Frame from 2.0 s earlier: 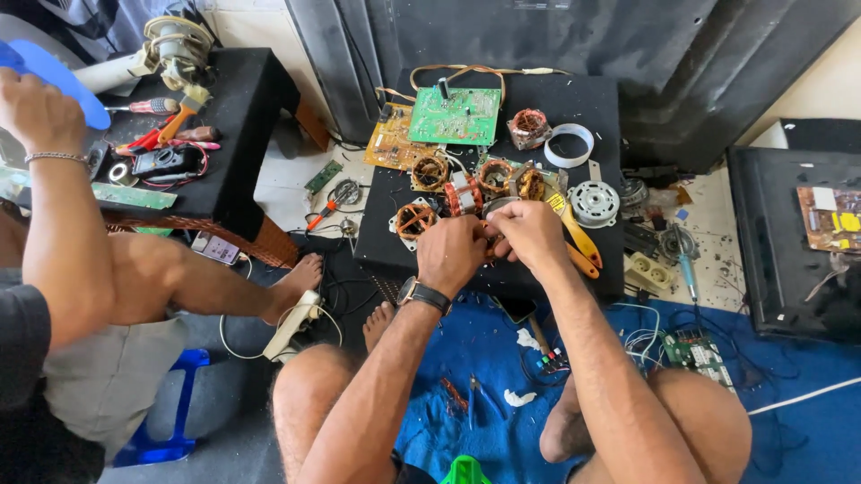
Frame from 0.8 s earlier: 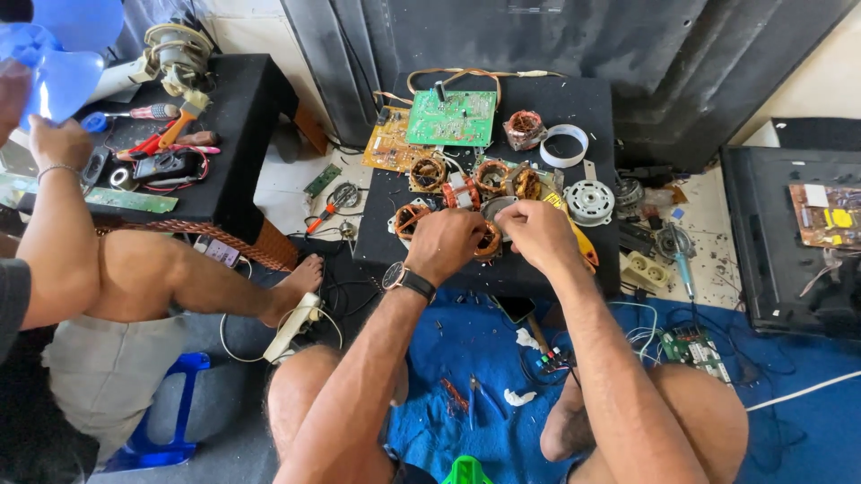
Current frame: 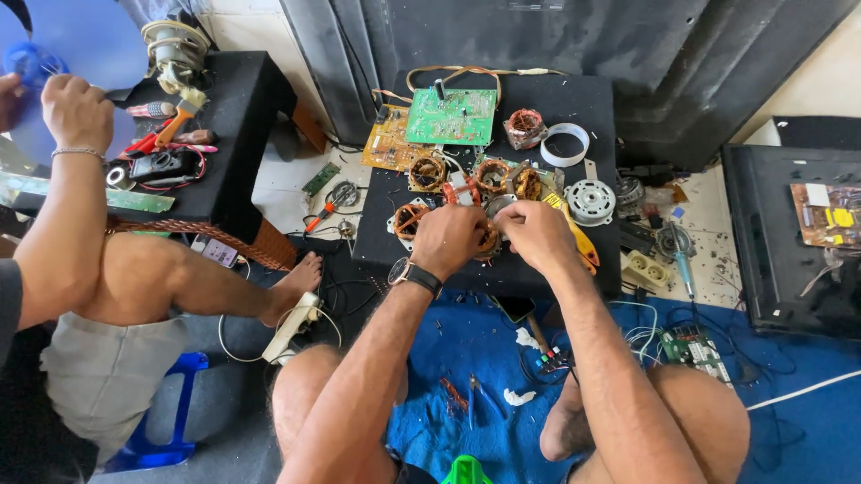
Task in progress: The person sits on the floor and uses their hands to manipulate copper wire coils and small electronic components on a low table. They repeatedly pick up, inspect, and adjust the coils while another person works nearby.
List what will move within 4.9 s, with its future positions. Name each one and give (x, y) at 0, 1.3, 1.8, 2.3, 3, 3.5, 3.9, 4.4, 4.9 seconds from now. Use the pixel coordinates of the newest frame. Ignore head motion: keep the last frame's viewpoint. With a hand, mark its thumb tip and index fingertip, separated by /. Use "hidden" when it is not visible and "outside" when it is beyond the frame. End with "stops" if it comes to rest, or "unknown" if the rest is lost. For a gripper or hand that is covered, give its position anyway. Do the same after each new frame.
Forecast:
left hand: (480, 233)/(481, 231) (483, 230)/(483, 226) (486, 241)/(482, 229) (493, 230)/(490, 224) (478, 213)/(480, 212) (480, 262)/(476, 223) (480, 258)/(473, 224) (479, 260)/(472, 219) (481, 265)/(486, 221)
right hand: (499, 224)/(496, 220) (488, 226)/(487, 226) (495, 209)/(500, 210) (503, 195)/(505, 197) (479, 232)/(466, 223) (484, 211)/(471, 215) (476, 241)/(464, 246) (502, 268)/(491, 265) (490, 263)/(480, 264)

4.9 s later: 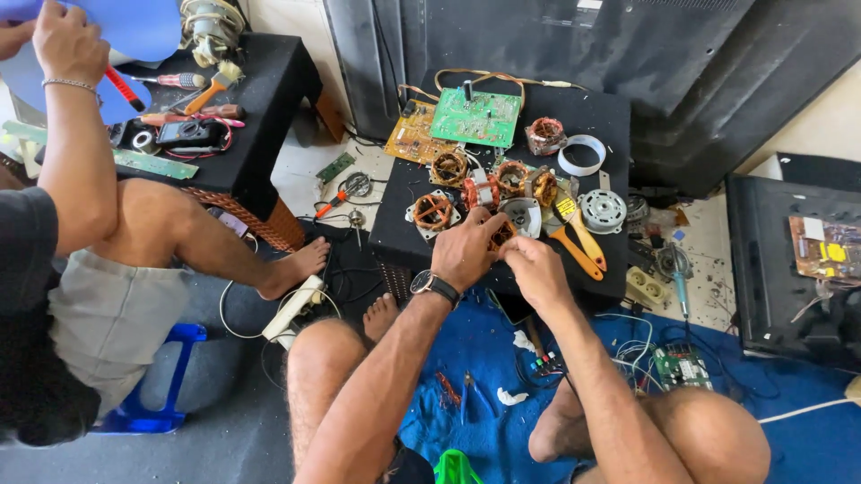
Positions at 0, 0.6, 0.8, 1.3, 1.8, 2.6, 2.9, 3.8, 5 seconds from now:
left hand: (497, 258)/(505, 216) (493, 253)/(506, 215) (486, 251)/(506, 217) (490, 254)/(500, 235) (491, 255)/(496, 245) (495, 250)/(492, 251) (499, 245)/(489, 247) (495, 244)/(490, 246) (514, 250)/(507, 251)
right hand: (507, 256)/(496, 257) (509, 270)/(497, 271) (508, 270)/(497, 271) (498, 271)/(488, 270) (516, 261)/(518, 251) (535, 253)/(540, 256) (541, 251)/(546, 260) (537, 240)/(532, 235) (495, 267)/(494, 265)

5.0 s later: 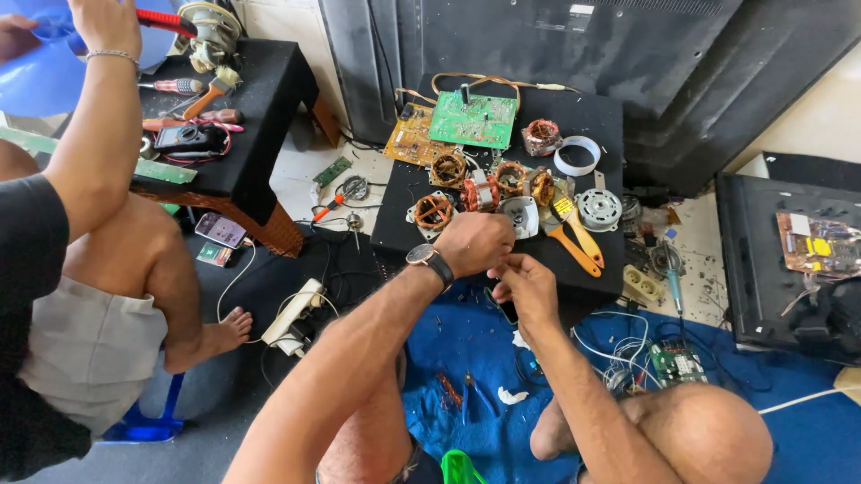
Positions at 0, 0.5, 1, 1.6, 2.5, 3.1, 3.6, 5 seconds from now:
left hand: (513, 247)/(507, 248) (508, 250)/(519, 245) (511, 250)/(514, 248) (504, 268)/(502, 258) (487, 259)/(482, 258) (481, 256)/(478, 256) (473, 251)/(481, 256) (469, 250)/(474, 254)
right hand: (495, 264)/(494, 262) (505, 263)/(503, 261) (509, 263)/(511, 260) (516, 259)/(517, 255) (503, 278)/(500, 273) (500, 281)/(500, 277) (488, 275)/(493, 271) (487, 264)/(477, 266)

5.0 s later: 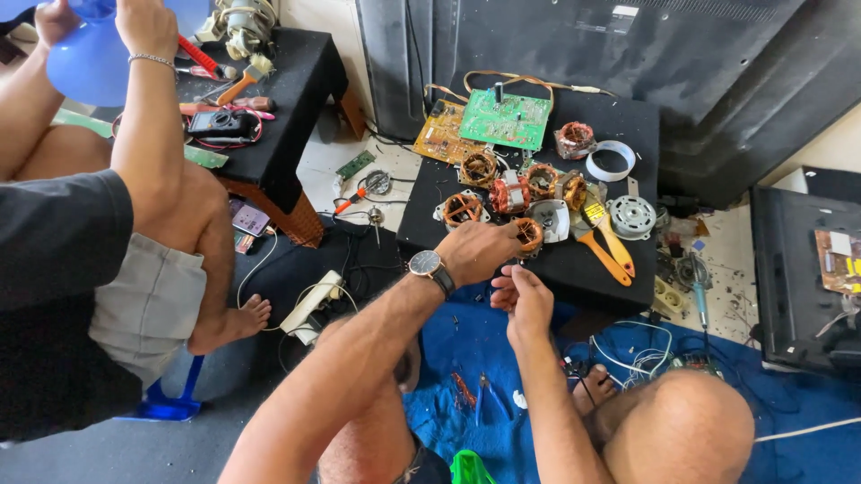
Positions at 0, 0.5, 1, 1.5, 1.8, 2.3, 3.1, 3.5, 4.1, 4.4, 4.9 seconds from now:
left hand: (500, 254)/(506, 259) (509, 250)/(501, 250) (511, 241)/(507, 241) (510, 235)/(511, 236) (507, 235)/(508, 237) (510, 244)/(513, 240) (513, 244)/(511, 244) (514, 259)/(506, 256) (514, 259)/(504, 256) (516, 244)/(510, 244) (514, 236)/(513, 222)
right hand: (516, 269)/(505, 270) (518, 258)/(505, 260) (517, 248)/(505, 249) (521, 257)/(509, 257) (522, 253)/(511, 252) (520, 263)/(520, 253) (514, 268)/(519, 250) (518, 262)/(513, 252) (505, 264)/(504, 260) (503, 263)/(501, 259) (505, 253)/(503, 253)

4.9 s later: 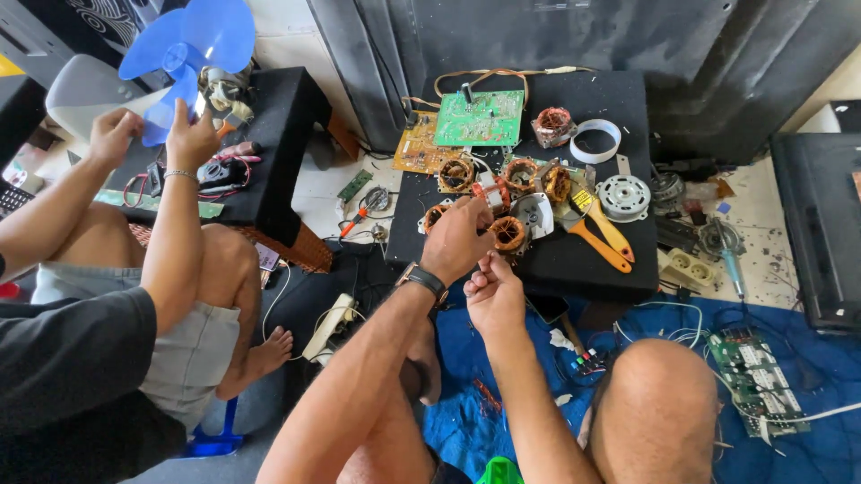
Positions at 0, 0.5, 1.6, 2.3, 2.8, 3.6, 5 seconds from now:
left hand: (492, 240)/(489, 226) (495, 240)/(478, 251) (493, 234)/(500, 231) (499, 244)/(483, 252) (496, 246)/(490, 252) (502, 243)/(492, 253) (509, 254)/(503, 260)
right hand: (494, 256)/(491, 256) (495, 254)/(492, 257) (492, 256)/(491, 267) (495, 260)/(495, 263) (500, 258)/(494, 261) (502, 259)/(496, 260) (516, 262)/(503, 267)

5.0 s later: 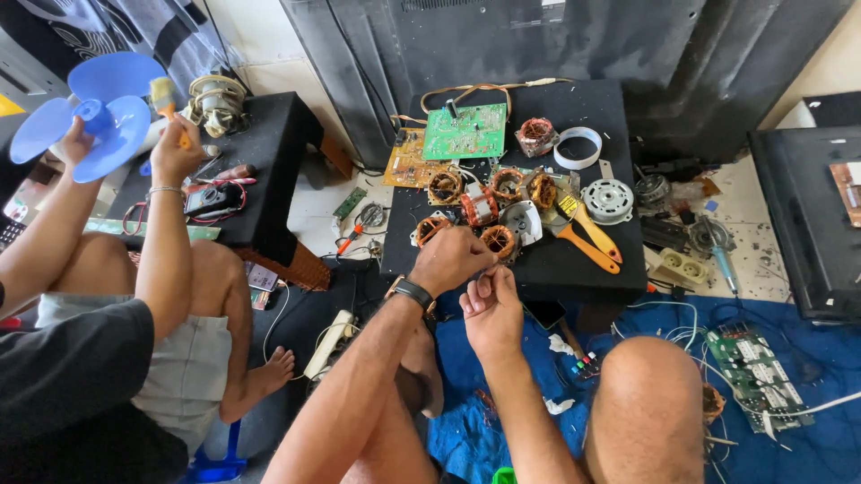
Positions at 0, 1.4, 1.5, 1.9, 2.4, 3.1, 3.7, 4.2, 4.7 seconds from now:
left hand: (495, 261)/(491, 267) (495, 253)/(478, 260) (495, 250)/(477, 262) (486, 250)/(481, 253) (482, 255)/(490, 253) (479, 252)/(480, 249) (490, 274)/(495, 274) (484, 279)/(485, 284) (485, 278)/(486, 280)
right hand: (503, 269)/(491, 275) (487, 274)/(495, 266) (490, 272)/(495, 268) (496, 267)/(498, 262) (492, 267)/(497, 267) (492, 265)/(494, 273) (488, 271)/(486, 276) (487, 278)/(488, 279) (496, 273)/(494, 275)

